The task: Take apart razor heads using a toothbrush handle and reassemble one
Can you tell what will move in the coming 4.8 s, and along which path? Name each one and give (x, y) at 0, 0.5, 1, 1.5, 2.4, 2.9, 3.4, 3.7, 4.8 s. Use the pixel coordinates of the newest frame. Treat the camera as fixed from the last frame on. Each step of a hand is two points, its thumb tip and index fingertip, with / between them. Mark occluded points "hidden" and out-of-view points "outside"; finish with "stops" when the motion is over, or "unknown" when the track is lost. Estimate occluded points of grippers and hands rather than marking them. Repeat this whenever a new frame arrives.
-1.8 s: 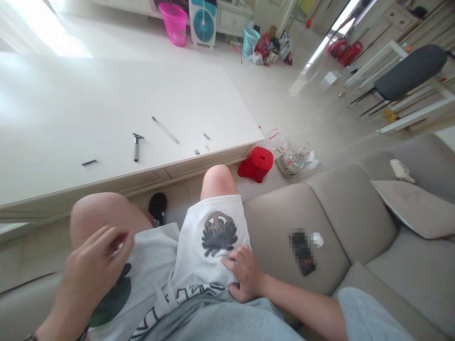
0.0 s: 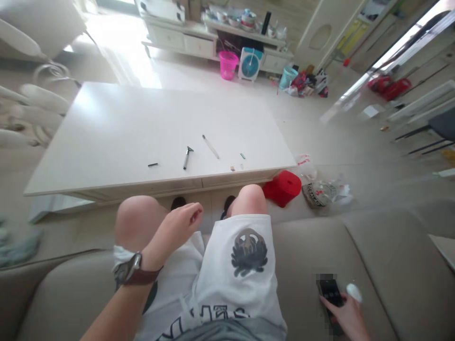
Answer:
silver and black razor handle: (186, 159) (186, 159) (185, 153) (190, 143) (193, 133) (200, 138) (205, 137) (207, 140) (203, 141)
black and green razor cartridge: (190, 149) (190, 149) (186, 146) (187, 132) (196, 125) (205, 134) stops
left hand: (200, 216)/(200, 220) (191, 169)/(185, 168) (186, 159)/(186, 161) (192, 147)/(191, 147) (191, 130)/(197, 140) (201, 135)/(204, 144) (209, 136)/(209, 143) (211, 139)/(211, 146) (210, 139)/(209, 147)

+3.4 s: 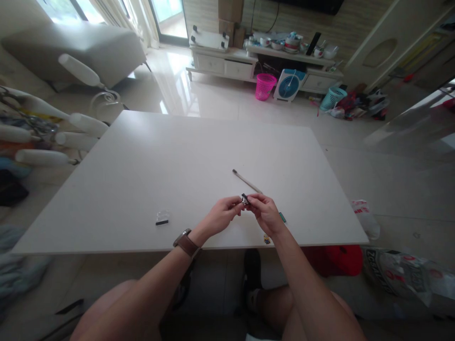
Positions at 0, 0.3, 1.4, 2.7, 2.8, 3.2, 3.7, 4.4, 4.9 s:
silver and black razor handle: (238, 203) (241, 208) (235, 212) (233, 207) (233, 207) (235, 206) (222, 205) (205, 209) hidden
black and green razor cartridge: (245, 199) (249, 204) (245, 205) (252, 198) (255, 197) (255, 197) (251, 200) (247, 205) (241, 208)
left hand: (245, 205)/(243, 212) (247, 209)/(245, 217) (246, 211)/(242, 220) (243, 209)/(241, 216) (242, 208)/(239, 215) (242, 208)/(239, 216) (224, 207)/(225, 211) (204, 215)/(204, 206) (241, 209)/(240, 209)
right hand: (248, 198)/(247, 199) (251, 202)/(251, 202) (247, 202)/(249, 204) (253, 199)/(256, 200) (255, 198)/(259, 200) (256, 197)/(258, 200) (251, 200)/(255, 202) (247, 206)/(250, 204) (239, 210)/(240, 205)

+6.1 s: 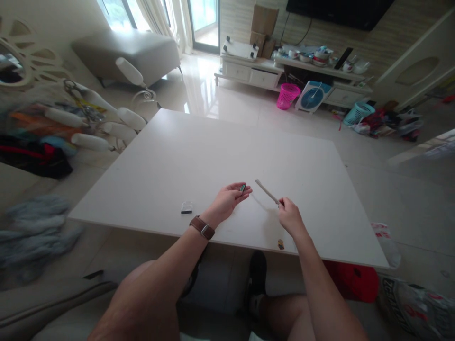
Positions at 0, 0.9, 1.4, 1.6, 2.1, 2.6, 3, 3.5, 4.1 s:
black and green razor cartridge: (242, 189) (252, 192) (251, 192) (252, 191) (248, 191) (251, 191) stops
left hand: (243, 192)/(246, 185) (251, 195)/(249, 185) (251, 195)/(249, 185) (252, 195)/(249, 185) (251, 193)/(252, 186) (253, 197)/(250, 186) stops
right hand: (279, 204)/(276, 206) (277, 202)/(281, 214) stops

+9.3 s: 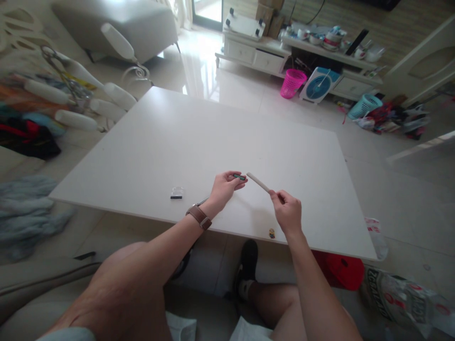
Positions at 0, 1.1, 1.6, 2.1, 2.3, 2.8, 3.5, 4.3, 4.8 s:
beige toothbrush: (264, 186) (261, 188) (261, 188) (261, 189) (260, 190) (266, 188) (271, 179) (264, 187) (263, 186)
right hand: (270, 191)/(275, 205) (267, 191)/(269, 204) (268, 191)/(269, 203) (269, 192)/(273, 204) (266, 193)/(270, 206) (273, 193)/(276, 205) (279, 187)/(276, 198) (269, 191)/(272, 203) (269, 190)/(273, 203)

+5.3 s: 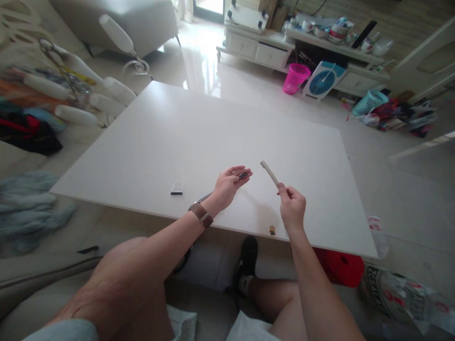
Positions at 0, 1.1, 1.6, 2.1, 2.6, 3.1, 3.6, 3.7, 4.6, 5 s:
beige toothbrush: (273, 176) (269, 179) (268, 180) (260, 185) (258, 185) (260, 184) (260, 185) (265, 185) stops
right hand: (281, 183)/(278, 196) (276, 184)/(275, 198) (275, 185)/(274, 198) (268, 189)/(272, 204) (269, 188)/(274, 203) (270, 188)/(275, 203) (268, 188)/(273, 202) (273, 188)/(278, 202) (275, 187)/(280, 202) (272, 187)/(276, 202)

